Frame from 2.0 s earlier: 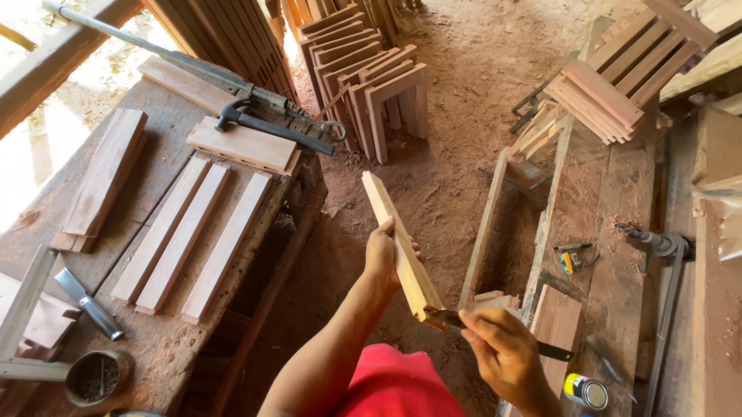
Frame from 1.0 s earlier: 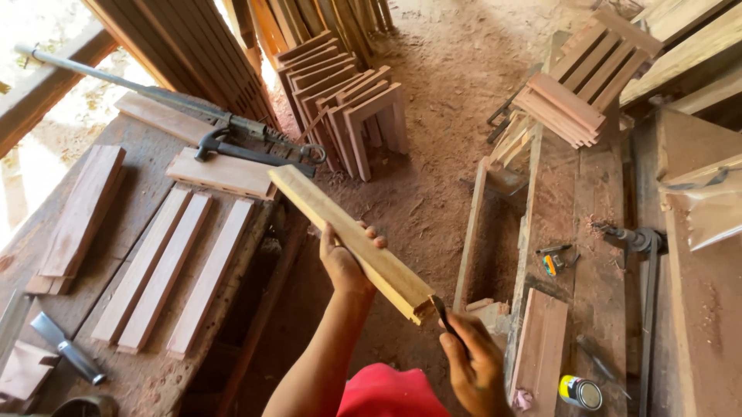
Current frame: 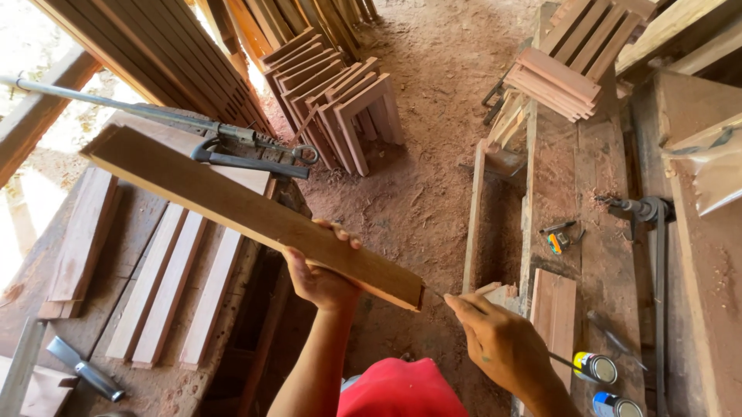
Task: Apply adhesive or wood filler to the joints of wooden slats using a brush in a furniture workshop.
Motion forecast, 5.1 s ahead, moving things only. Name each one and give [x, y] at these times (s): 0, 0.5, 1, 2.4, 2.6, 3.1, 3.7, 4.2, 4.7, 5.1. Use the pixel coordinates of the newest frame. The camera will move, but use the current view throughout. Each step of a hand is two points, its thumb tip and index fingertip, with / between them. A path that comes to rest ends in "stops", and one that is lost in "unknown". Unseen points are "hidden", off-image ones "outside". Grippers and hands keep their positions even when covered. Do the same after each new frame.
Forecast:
wooden slat with tenon ends: [261, 220] [253, 205] [294, 210] [385, 241] [393, 249] [386, 251] stops
thin black applicator blade: [522, 343] [512, 350] [477, 321] [504, 317] [499, 316] [498, 311] [480, 326] [472, 324] [447, 325] [492, 322]
left hand: [288, 250]/[321, 222] [303, 240]/[310, 215] [285, 217]/[315, 202] [374, 219]/[391, 220] [381, 226]/[400, 226] [374, 228]/[396, 229] [364, 228]/[384, 231] [367, 228]/[386, 231] stops
right hand: [466, 322]/[452, 296] [458, 329]/[444, 300] [464, 316]/[456, 292] [490, 326]/[494, 298] [486, 326]/[489, 300] [488, 320]/[487, 293] [447, 323]/[447, 302] [434, 318]/[435, 302] [437, 332]/[431, 307] [450, 306]/[448, 291]

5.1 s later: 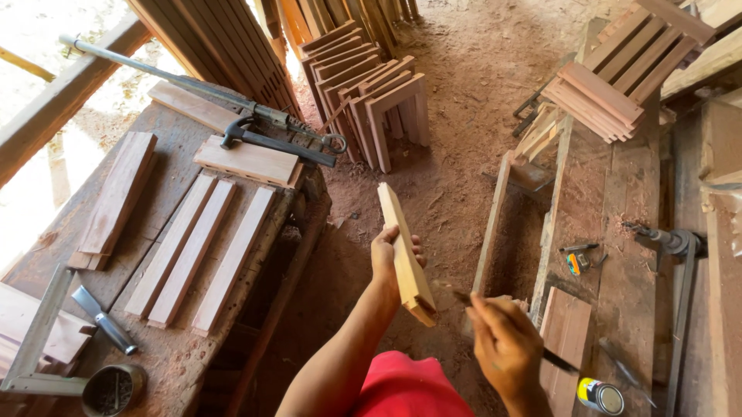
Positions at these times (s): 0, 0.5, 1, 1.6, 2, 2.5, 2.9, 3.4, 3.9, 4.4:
wooden slat with tenon ends: [405, 251] [407, 253] [408, 247] [390, 241] [380, 239] [386, 235] [394, 241] [421, 257] [425, 257] [404, 248]
thin black applicator blade: [514, 332] [500, 338] [525, 329] [500, 345] [530, 354] [495, 339] [508, 333] [538, 313] [519, 329] [533, 342]
left hand: [397, 228]/[410, 229] [398, 228]/[417, 233] [402, 224]/[408, 216] [378, 222]/[393, 220] [363, 219]/[380, 211] [367, 213]/[392, 211] [376, 219]/[398, 213] [415, 230]/[429, 230] [420, 233]/[431, 226] [392, 229]/[403, 220]
right hand: [471, 311]/[473, 296] [460, 329]/[462, 311] [472, 319]/[468, 302] [457, 329]/[461, 311] [482, 331]/[484, 312] [460, 336]/[466, 318] [476, 327]/[483, 314] [493, 307]/[496, 294] [476, 336]/[470, 318] [486, 342]/[484, 320]

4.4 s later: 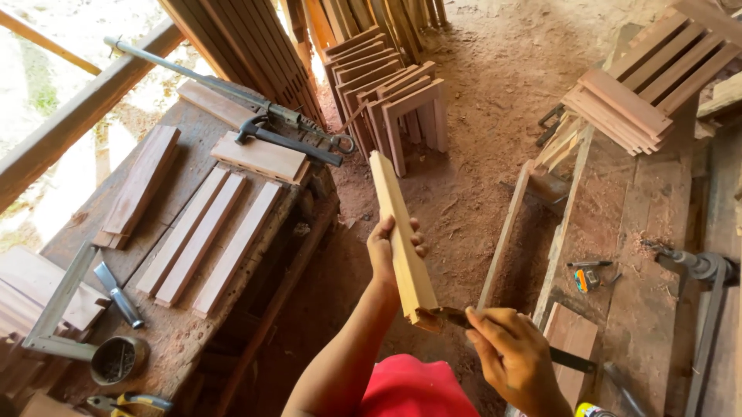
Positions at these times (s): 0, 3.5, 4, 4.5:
wooden slat with tenon ends: [402, 239] [255, 168] stops
wooden slat with tenon ends: [201, 239] [201, 239] [306, 222] [376, 211]
thin black applicator blade: [516, 339] hidden hidden [496, 380]

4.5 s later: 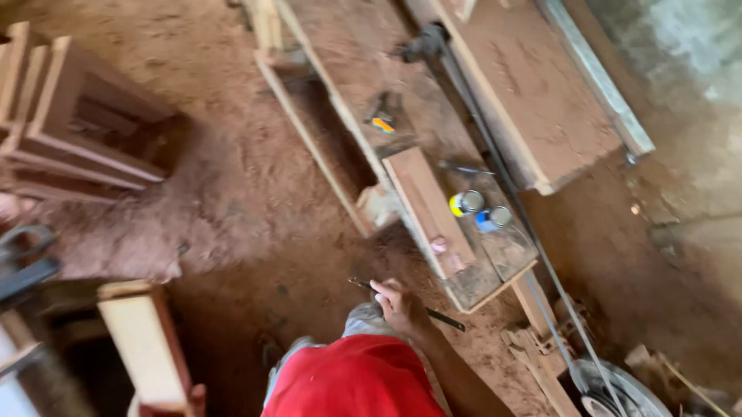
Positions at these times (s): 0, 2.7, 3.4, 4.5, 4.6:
wooden slat with tenon ends: [148, 359] [267, 349] [280, 359] [293, 370] [296, 368]
thin black applicator blade: [408, 305] [414, 260] [418, 240] [398, 263] [412, 271]
left hand: [216, 389]/[171, 378] [297, 359]/[257, 351] [308, 340]/[268, 323] [319, 351]/[279, 337] [321, 349]/[285, 335]
right hand: [382, 300]/[373, 285] [422, 256]/[408, 251] [385, 243]/[365, 230] [382, 268]/[362, 256] [380, 277]/[361, 264]

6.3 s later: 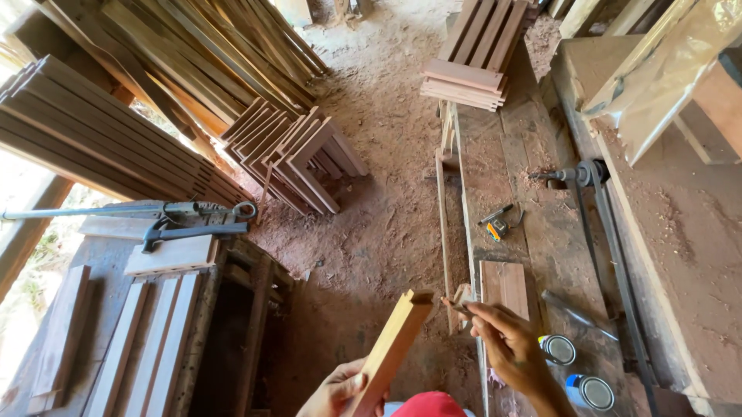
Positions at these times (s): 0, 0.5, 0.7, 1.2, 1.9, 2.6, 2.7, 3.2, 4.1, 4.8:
wooden slat with tenon ends: [380, 368] [384, 366] [385, 369] [392, 369] [388, 376] [369, 362] [373, 365] [378, 370] [383, 367] [317, 343]
thin black applicator blade: [493, 332] [497, 330] [505, 348] [496, 338] [506, 337] [517, 334] [515, 333] [516, 329] [511, 347] outside
left hand: [363, 376]/[383, 366] [365, 380]/[386, 382] [368, 381]/[393, 371] [372, 383]/[393, 364] [370, 388]/[393, 365] [361, 373]/[376, 346] [361, 379]/[381, 354] [363, 401]/[389, 370] [365, 394]/[393, 371] [323, 363]/[319, 321]
right hand: [475, 323]/[464, 305] [461, 328]/[451, 307] [464, 335]/[453, 316] [466, 333]/[460, 313] [481, 338]/[468, 321] [490, 335]/[480, 314] [484, 330]/[472, 311] [490, 330]/[476, 312] [470, 330]/[460, 311] outside/[542, 403]

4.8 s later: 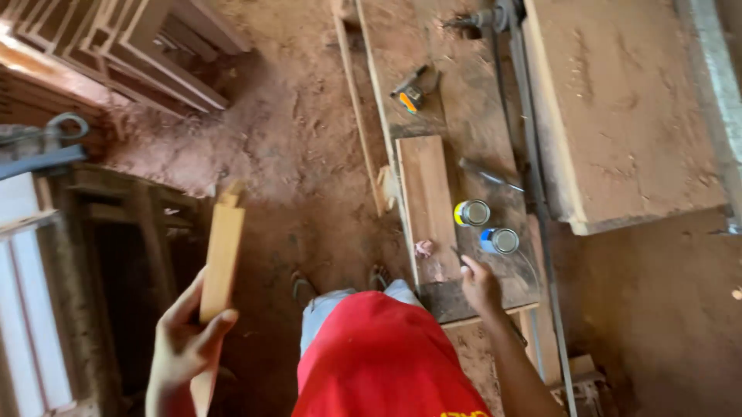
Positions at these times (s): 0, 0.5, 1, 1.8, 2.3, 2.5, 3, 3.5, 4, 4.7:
wooden slat with tenon ends: [217, 301] [234, 296] [237, 299] [311, 291] [313, 290] [311, 292] [318, 304] [314, 305] [323, 291] [154, 217]
thin black applicator blade: [487, 294] [472, 269] [471, 265] [438, 234] [452, 226] [447, 230] [466, 224] [467, 216] [480, 192] [419, 199]
left hand: [232, 319]/[212, 275] [249, 318]/[229, 272] [245, 319]/[238, 281] [302, 320]/[310, 285] [300, 321]/[304, 288] [296, 323]/[309, 284] [292, 335]/[321, 300] [288, 336]/[313, 300] [293, 324]/[313, 293] [124, 225]/[157, 187]
right hand: [465, 269]/[464, 256] [442, 256]/[435, 249] [435, 265]/[433, 252] [398, 237]/[385, 221] [404, 232]/[384, 217] [406, 233]/[388, 218] [408, 232]/[397, 232] [401, 236]/[389, 235] [453, 190]/[453, 186] [411, 210]/[397, 189]

